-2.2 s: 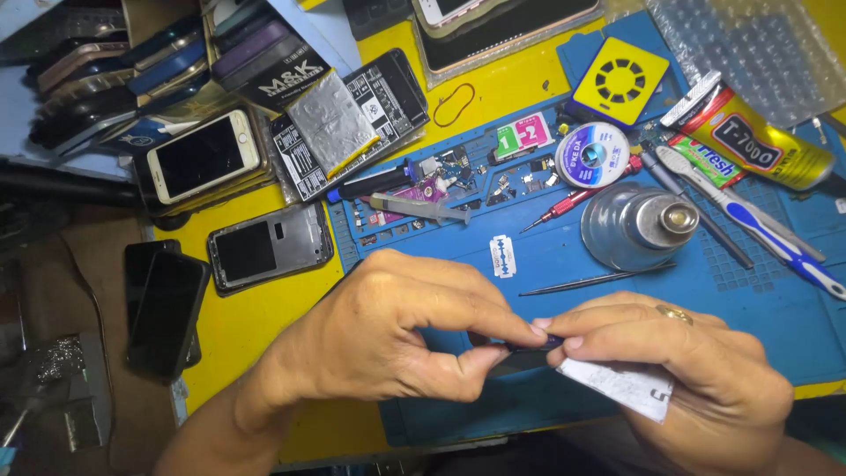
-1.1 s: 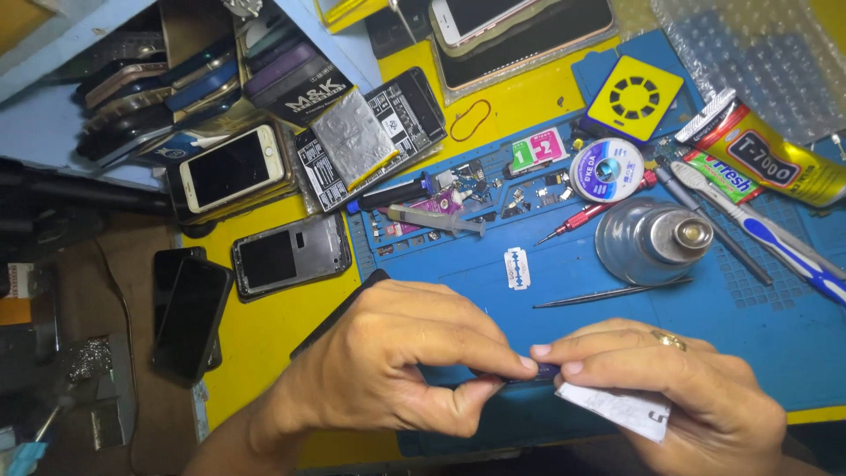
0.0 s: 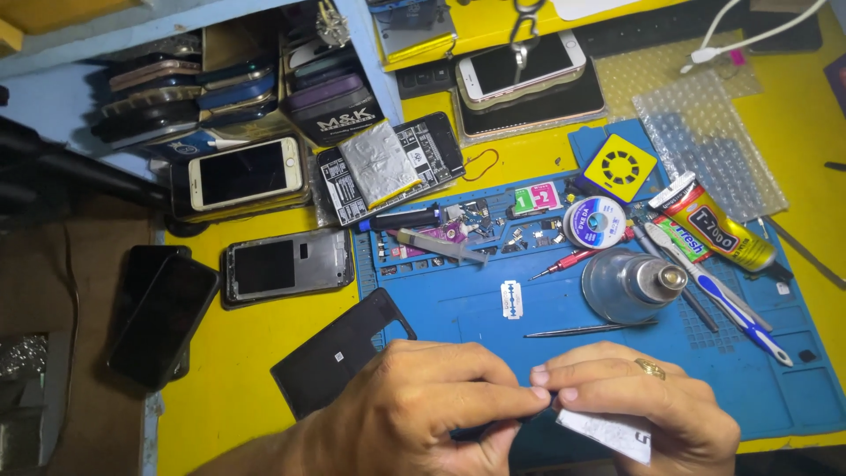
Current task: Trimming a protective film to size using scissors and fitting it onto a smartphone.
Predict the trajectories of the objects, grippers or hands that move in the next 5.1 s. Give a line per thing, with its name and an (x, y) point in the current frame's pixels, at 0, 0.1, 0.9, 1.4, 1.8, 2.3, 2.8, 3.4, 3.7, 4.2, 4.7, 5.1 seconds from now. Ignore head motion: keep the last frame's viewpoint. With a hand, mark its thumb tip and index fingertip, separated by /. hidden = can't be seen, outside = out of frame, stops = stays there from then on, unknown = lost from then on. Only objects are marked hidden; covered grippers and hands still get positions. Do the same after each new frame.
dark blue smartphone: (531, 415) (525, 416) (442, 360) (412, 356) (416, 353) (413, 354) (445, 351) (465, 362) (470, 364) (470, 366) (464, 379) (473, 387)
white plastic card: (608, 432) (605, 434) (511, 346) (470, 329) (473, 341) (459, 352) (483, 383) (508, 399) (514, 402) (522, 401) (535, 400) (549, 408)
left hand: (522, 415)/(541, 400) (521, 413)/(538, 403) (428, 364)/(435, 336) (394, 352)/(398, 320) (395, 346)/(403, 321) (410, 346)/(416, 319) (437, 359)/(451, 332) (453, 368)/(470, 345) (457, 366)/(475, 343) (458, 363)/(480, 342) (466, 376)/(489, 355) (475, 386)/(496, 367)
right hand: outside/(564, 393) outside/(561, 396) (478, 346)/(483, 327) (440, 327)/(444, 313) (444, 337)/(447, 324) (455, 339)/(445, 320) (489, 374)/(466, 350) (510, 390)/(488, 360) (522, 394)/(498, 362) (522, 414)/(502, 363) (523, 401)/(514, 364) (542, 413)/(525, 371)

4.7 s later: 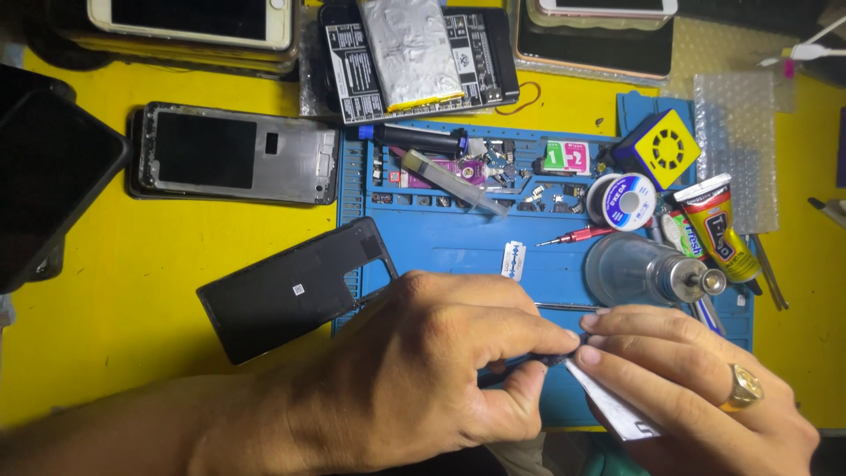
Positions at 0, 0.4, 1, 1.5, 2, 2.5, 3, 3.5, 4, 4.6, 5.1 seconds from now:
dark blue smartphone: (522, 364) (532, 374) (541, 361) (542, 354) (544, 361) (571, 370) (556, 411) (572, 416) (610, 388) (564, 374) (600, 383)
white plastic card: (612, 403) (627, 414) (617, 408) (607, 406) (625, 407) (650, 416) (666, 449) (680, 459) (672, 419) (603, 405) (613, 406)
left hand: (535, 363)/(580, 346) (541, 376)/(586, 363) (544, 364)/(588, 346) (547, 355)/(589, 343) (541, 365)/(589, 350) (570, 374)/(615, 367) (571, 410)/(616, 404) (592, 423)/(640, 415) (632, 390)/(663, 388) (579, 387)/(589, 393) (577, 391)/(571, 395)
right hand: (600, 402)/(579, 352) (622, 421)/(590, 363) (625, 425)/(588, 356) (621, 438)/(589, 354) (598, 399)/(593, 354) (603, 388)/(614, 366) (630, 425)/(621, 402) (661, 441)/(636, 412) (627, 399)/(645, 392) (566, 392)/(583, 385) (589, 396)/(605, 395)

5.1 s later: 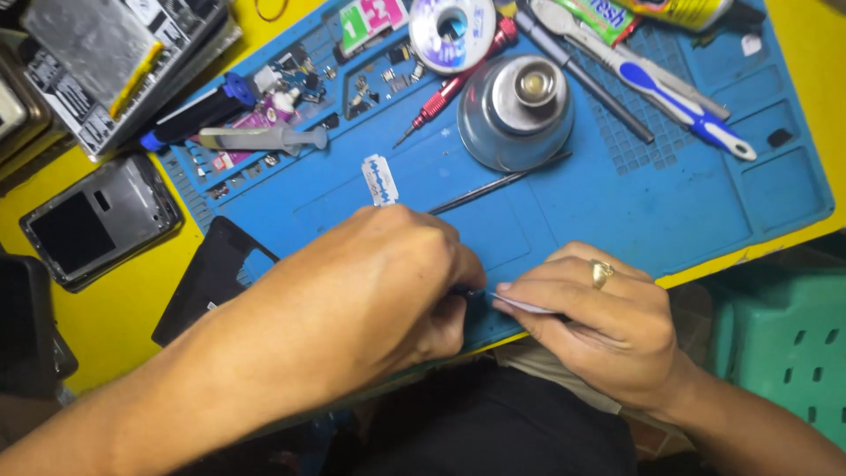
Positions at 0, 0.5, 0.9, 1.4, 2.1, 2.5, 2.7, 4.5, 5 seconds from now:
dark blue smartphone: (468, 294) (466, 295) (471, 299) (475, 301) (475, 301) hidden hidden (461, 293) (447, 289)
white plastic card: (526, 305) (519, 309) (519, 314) (516, 316) (512, 315) (514, 314) (516, 314) (647, 178) (625, 214)
left hand: (429, 318)/(430, 324) (449, 320)/(447, 327) (443, 318)/(425, 335) (445, 329)/(419, 340) (450, 316)/(423, 333) (441, 311)/(419, 330) (433, 307)/(400, 319) (428, 306)/(407, 315) (422, 303)/(405, 310)
right hand: (496, 304)/(506, 297) (487, 301)/(498, 297) (487, 302)/(497, 302) (491, 296)/(497, 301) (491, 299)/(497, 299) (506, 305)/(499, 300) (510, 313)/(496, 294) (600, 173)/(590, 144) unknown

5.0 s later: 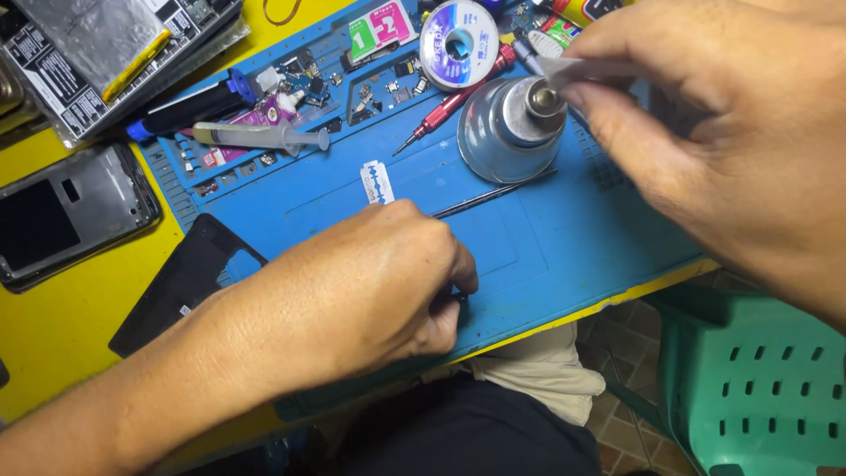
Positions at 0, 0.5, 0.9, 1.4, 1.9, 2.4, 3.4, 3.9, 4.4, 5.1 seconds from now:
white plastic card: (619, 231) (601, 260) (507, 311) (501, 314) (493, 312) (489, 315) (490, 319) (490, 319) (486, 318) (497, 315)
left hand: (432, 309)/(415, 316) (422, 305)/(448, 295) (421, 306)/(401, 329) (419, 312)/(400, 329) (434, 318)/(415, 329) (433, 324)/(412, 329) (424, 317)/(402, 323) (417, 314)/(399, 322) (419, 315)/(398, 323) (426, 303)/(428, 318)

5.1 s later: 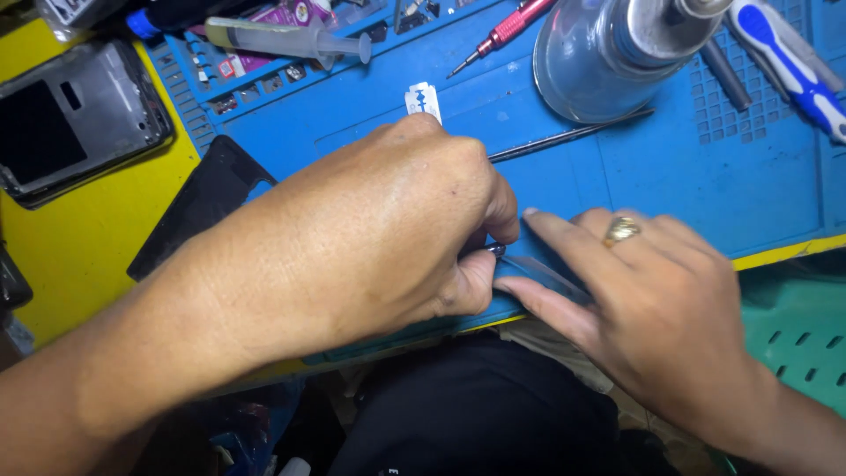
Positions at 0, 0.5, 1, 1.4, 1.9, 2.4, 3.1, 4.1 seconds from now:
dark blue smartphone: (492, 249) (472, 255) (378, 274) (389, 274) (396, 264) (398, 254) (410, 276) (415, 279)
white plastic card: (542, 275) (550, 254) (539, 254) (543, 261) (550, 254) (545, 256) (649, 391) (617, 432)
left hand: (464, 255)/(463, 273) (448, 276)/(449, 252) (294, 316)/(318, 289) (316, 308)/(328, 292) (353, 296)/(333, 279) (409, 297)/(379, 199) (439, 287)/(351, 230) (486, 267)/(319, 240)
right hand: (502, 282)/(530, 226) (501, 269)/(486, 228) (484, 287)/(467, 214) (484, 291)/(466, 217) (507, 265)/(467, 197) (497, 231)/(456, 181) (592, 351)/(547, 288) (523, 374)/(528, 357)

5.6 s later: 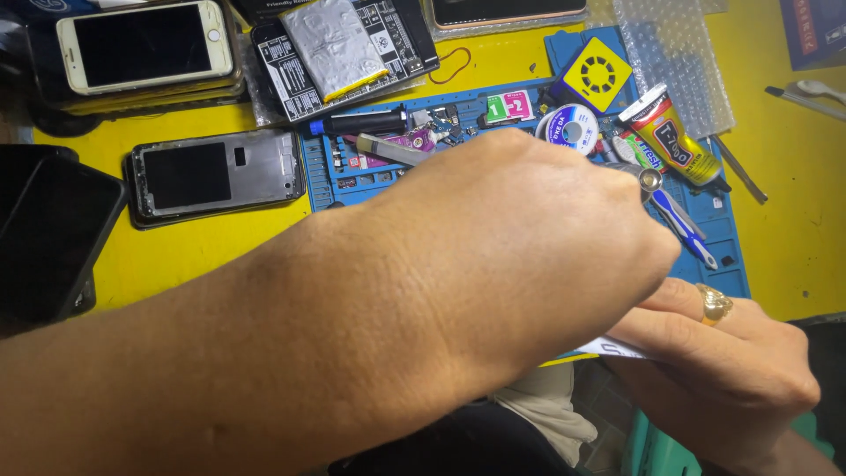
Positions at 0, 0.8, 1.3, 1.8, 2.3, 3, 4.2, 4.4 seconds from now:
white plastic card: (611, 348) (610, 350) (621, 351) (612, 347) (601, 365) (591, 360) (581, 347) (578, 350)
left hand: (583, 274)/(594, 293) (592, 262)/(606, 280) (600, 264)/(600, 281) (544, 289)/(557, 290) (547, 284)/(549, 299) (522, 301)/(529, 287) (518, 296)/(505, 295) (503, 298)/(486, 308)
right hand: (598, 311)/(592, 330) (607, 293)/(584, 325) (599, 324)/(604, 322) (565, 324)/(589, 322) (571, 332)/(577, 334) (557, 335)/(573, 327) (540, 328)/(553, 318) (542, 332)/(552, 319)

